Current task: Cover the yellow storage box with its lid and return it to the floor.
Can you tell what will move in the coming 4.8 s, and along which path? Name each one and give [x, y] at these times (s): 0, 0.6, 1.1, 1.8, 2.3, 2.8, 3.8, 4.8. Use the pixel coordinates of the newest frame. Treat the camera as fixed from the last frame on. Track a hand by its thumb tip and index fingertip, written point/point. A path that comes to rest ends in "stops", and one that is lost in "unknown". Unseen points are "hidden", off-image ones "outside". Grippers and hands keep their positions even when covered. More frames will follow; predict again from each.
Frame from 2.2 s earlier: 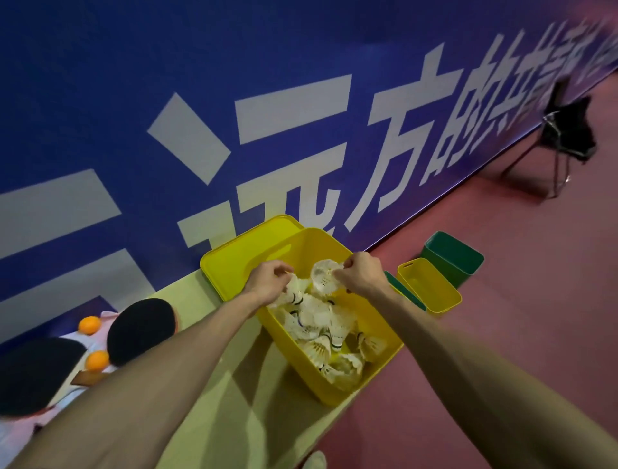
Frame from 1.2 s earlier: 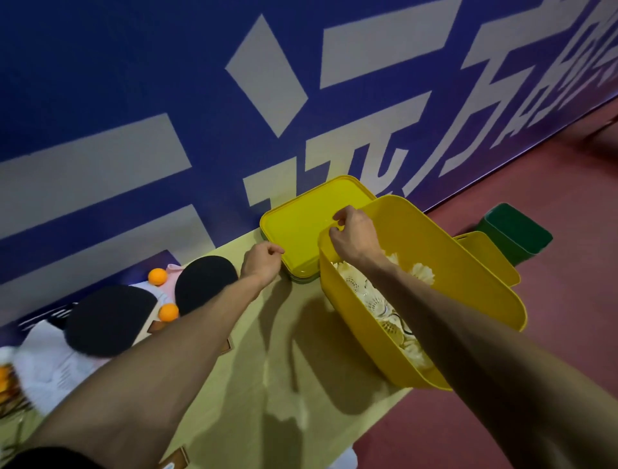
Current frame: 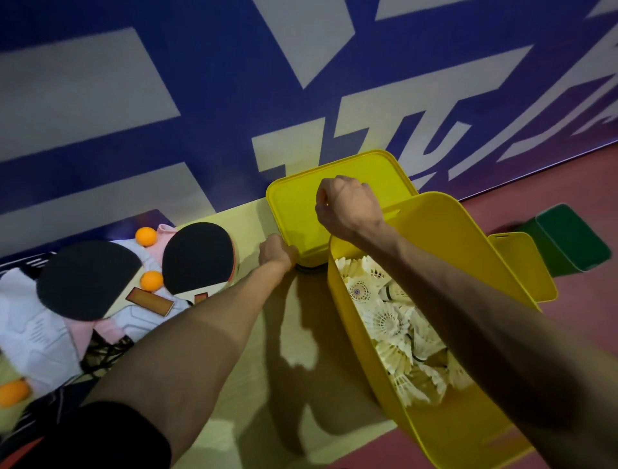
yellow box lid: [333, 198] [304, 189] [341, 160] [530, 325] [495, 338] [473, 334] [428, 310] [423, 315]
left hand: [294, 247]/[287, 248] [286, 221]/[271, 205] [297, 207]/[290, 170] [535, 420]/[409, 348] [476, 437]/[416, 395] [440, 406]/[387, 377] [366, 283]/[334, 278] [329, 224]/[328, 222]
right hand: [321, 196]/[322, 196] [322, 178]/[329, 164] [396, 111]/[379, 125] outside [607, 388]/[591, 340] [580, 371]/[559, 333] [487, 267]/[484, 257] [449, 221]/[457, 187]

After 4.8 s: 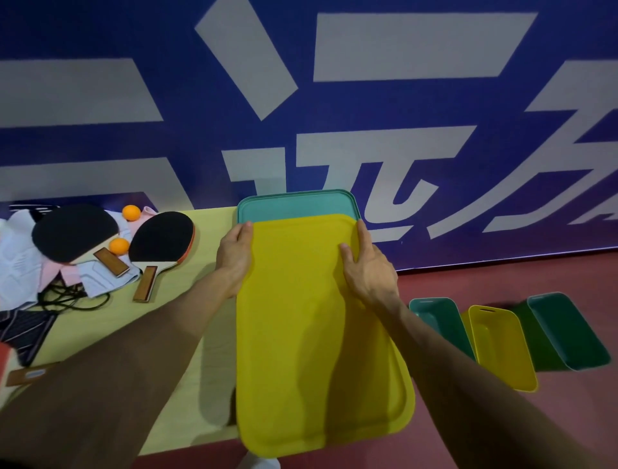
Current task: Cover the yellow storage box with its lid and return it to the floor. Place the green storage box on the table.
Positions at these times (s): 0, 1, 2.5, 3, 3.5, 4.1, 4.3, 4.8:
yellow box lid: [314, 324] [314, 321] [426, 301] [386, 323] [379, 335] [381, 341] stops
yellow storage box: [316, 338] [318, 333] [407, 314] [377, 332] [374, 342] [377, 346] stops
left hand: [248, 222]/[256, 225] [261, 280]/[246, 273] [403, 283]/[387, 289] [370, 315]/[358, 319] [366, 331]/[353, 333] [396, 320]/[389, 317] [416, 305]/[415, 304] [436, 327]/[428, 324]
right hand: [343, 241]/[363, 217] [366, 299]/[373, 307] [464, 296]/[457, 303] [413, 320]/[411, 323] [404, 341]/[403, 336] [421, 326]/[416, 319] [441, 307]/[435, 302] [473, 332]/[471, 329]

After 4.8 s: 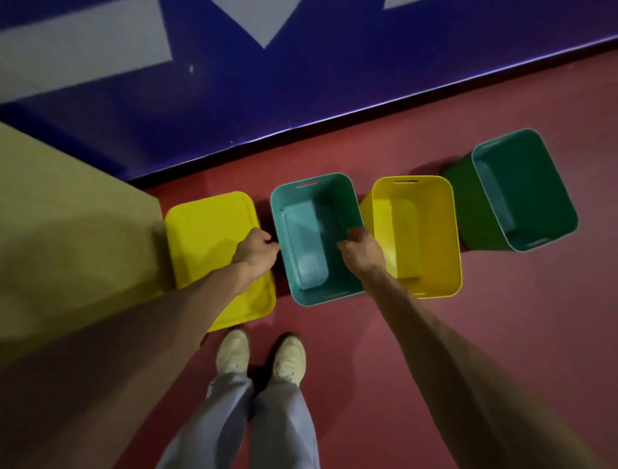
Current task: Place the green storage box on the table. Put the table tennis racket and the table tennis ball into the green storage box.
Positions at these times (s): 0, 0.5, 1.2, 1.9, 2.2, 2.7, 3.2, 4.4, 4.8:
green storage box: [319, 238] [320, 239] [335, 170] hidden hidden hidden hidden hidden hidden
left hand: [275, 244]/[269, 238] [290, 250]/[287, 246] [249, 170]/[264, 147] unknown
right hand: [340, 244]/[344, 234] [359, 254]/[369, 244] [415, 181]/[420, 169] unknown

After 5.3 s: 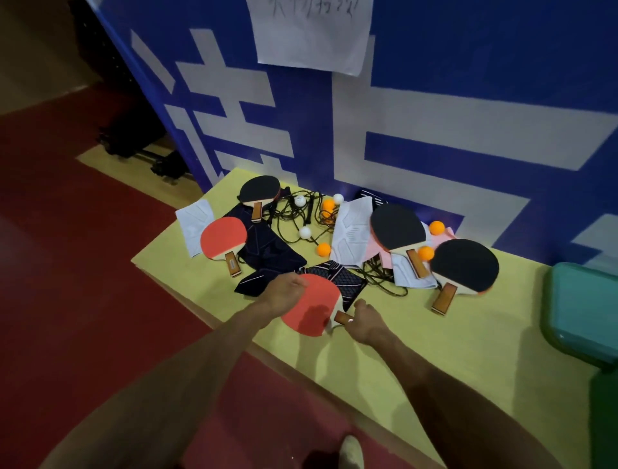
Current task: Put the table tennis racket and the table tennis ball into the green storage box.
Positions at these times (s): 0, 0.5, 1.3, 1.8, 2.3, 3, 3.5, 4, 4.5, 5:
red table tennis racket: [313, 306] [312, 306] [379, 224] [391, 229] [393, 231] [398, 230] [394, 229] [393, 247] [405, 252] outside
black table tennis racket: [398, 228] [398, 228] [398, 228] [398, 228] [398, 228] [412, 227] [408, 239] [412, 241] [430, 243] outside
black table tennis racket: [464, 267] [464, 267] [464, 267] [464, 267] [467, 267] [485, 256] [431, 237] [416, 238] [435, 241] outside
left hand: [301, 287]/[310, 286] [299, 281]/[306, 281] [356, 220]/[343, 227] [383, 231]/[376, 230] [382, 231]/[367, 231] [394, 233]/[381, 234] [389, 216]/[386, 222] [387, 211]/[402, 225] [411, 210]/[407, 226] outside
right hand: [338, 319]/[354, 310] [346, 328]/[350, 312] [383, 262]/[391, 266] [436, 249]/[439, 262] [464, 269]/[501, 285] [517, 263]/[515, 265] [464, 241]/[452, 239] [449, 242]/[443, 235] [459, 250]/[454, 258] outside

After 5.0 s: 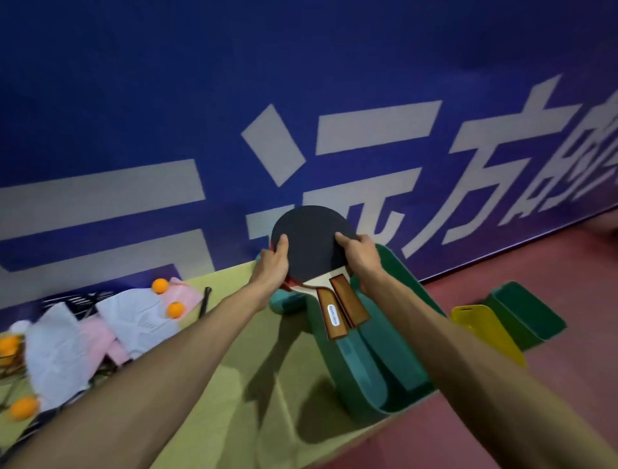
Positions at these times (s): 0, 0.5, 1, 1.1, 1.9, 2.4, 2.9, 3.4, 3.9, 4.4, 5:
red table tennis racket: [297, 271] [379, 300] [371, 329] [372, 331] [370, 357] stops
black table tennis racket: [311, 250] [364, 294] [359, 325] [363, 329] [371, 344] stops
black table tennis racket: [313, 244] [365, 288] [360, 319] [363, 324] [366, 331] stops
orange table tennis ball: [160, 286] [160, 286] [160, 286] [160, 286] [160, 286] [160, 286] [160, 286] [162, 285] [168, 296] [46, 323] hidden
orange table tennis ball: [176, 309] [176, 309] [176, 309] [176, 309] [176, 309] [176, 309] [178, 309] [188, 324] [188, 318] [115, 323] hidden
left hand: [283, 234]/[285, 254] [348, 280]/[343, 297] [348, 316]/[347, 321] [351, 315]/[351, 322] [244, 256]/[232, 245] [105, 302]/[110, 290] [135, 286]/[144, 276] [162, 296]/[171, 280] [161, 298]/[168, 286] [59, 316]/[52, 322] outside
right hand: [337, 232]/[344, 238] [382, 282]/[387, 294] [378, 322]/[375, 329] [380, 328]/[376, 334] [296, 242]/[291, 239] [152, 314]/[163, 301] [163, 303]/[176, 299] [175, 317]/[179, 312] [175, 300]/[180, 313] [97, 311]/[95, 316] [3, 403]/[19, 384]

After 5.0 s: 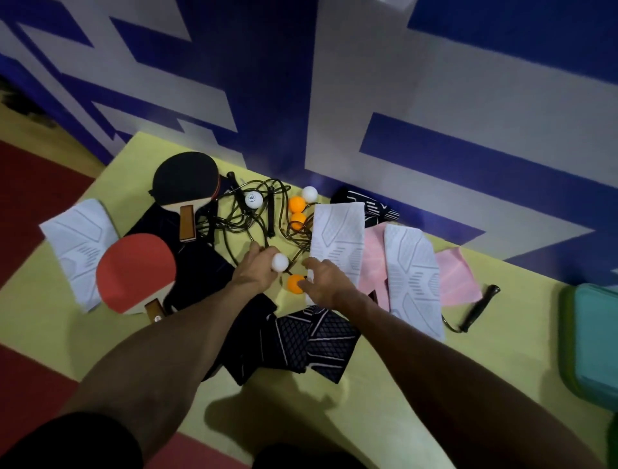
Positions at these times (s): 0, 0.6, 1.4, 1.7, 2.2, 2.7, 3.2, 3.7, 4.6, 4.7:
red table tennis racket: [136, 274] [136, 274] [136, 274] [136, 274] [136, 274] [136, 274] [136, 274] [139, 272] [153, 272] [145, 268]
orange table tennis ball: [295, 283] [326, 270] outside outside outside hidden hidden hidden hidden hidden
white table tennis ball: [279, 262] [296, 251] outside outside hidden hidden hidden hidden hidden hidden
left hand: [275, 271]/[276, 257] [311, 256]/[297, 249] outside outside outside [412, 383]/[426, 375] [180, 332]/[196, 326] [142, 321]/[142, 332] [150, 306]/[150, 322] [139, 301]/[144, 314]
right hand: [298, 280]/[304, 262] [320, 264]/[330, 268] outside outside outside [485, 409]/[465, 385] [253, 330]/[250, 319] [205, 296]/[203, 288] [171, 233]/[192, 229] [166, 230]/[168, 231]

